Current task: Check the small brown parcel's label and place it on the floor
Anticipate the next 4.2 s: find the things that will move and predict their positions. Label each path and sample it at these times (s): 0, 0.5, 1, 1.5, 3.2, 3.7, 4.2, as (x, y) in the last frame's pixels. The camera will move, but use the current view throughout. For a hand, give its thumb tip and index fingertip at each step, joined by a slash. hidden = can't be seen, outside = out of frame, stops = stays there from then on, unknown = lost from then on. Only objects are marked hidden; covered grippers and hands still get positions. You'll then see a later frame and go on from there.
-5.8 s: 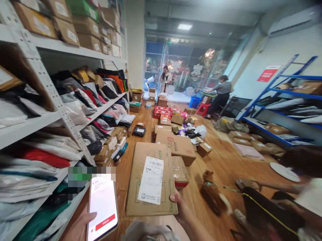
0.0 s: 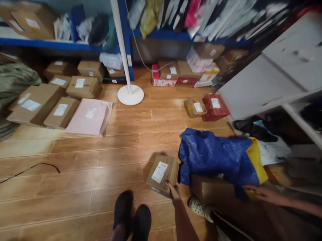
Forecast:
small brown cardboard parcel with white label: (162, 174) (162, 177) (175, 188) (175, 188) hidden hidden hidden

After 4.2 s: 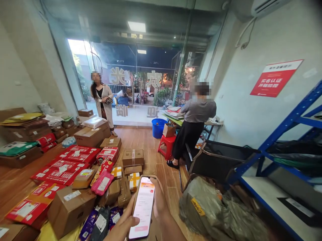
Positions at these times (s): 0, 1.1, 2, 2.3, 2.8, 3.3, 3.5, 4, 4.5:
smartphone with lit screen: (142, 208) (145, 191) (145, 188) (144, 187) (144, 188) (143, 189) (143, 189) (141, 187) (140, 185)
left hand: (135, 217)/(136, 191) (141, 198)/(135, 183) (145, 206)/(132, 180) (147, 203)/(130, 180) (142, 205)/(131, 180) (141, 205)/(130, 181) (140, 206)/(130, 179) (140, 202)/(132, 177) (138, 201)/(130, 176)
right hand: (150, 177)/(147, 179) (147, 166)/(145, 169) (147, 189)/(143, 178) (148, 178)/(143, 176) (152, 173)/(144, 176) (149, 176)/(142, 179) (147, 177)/(141, 180) (147, 175)/(141, 179) (147, 172)/(140, 177)

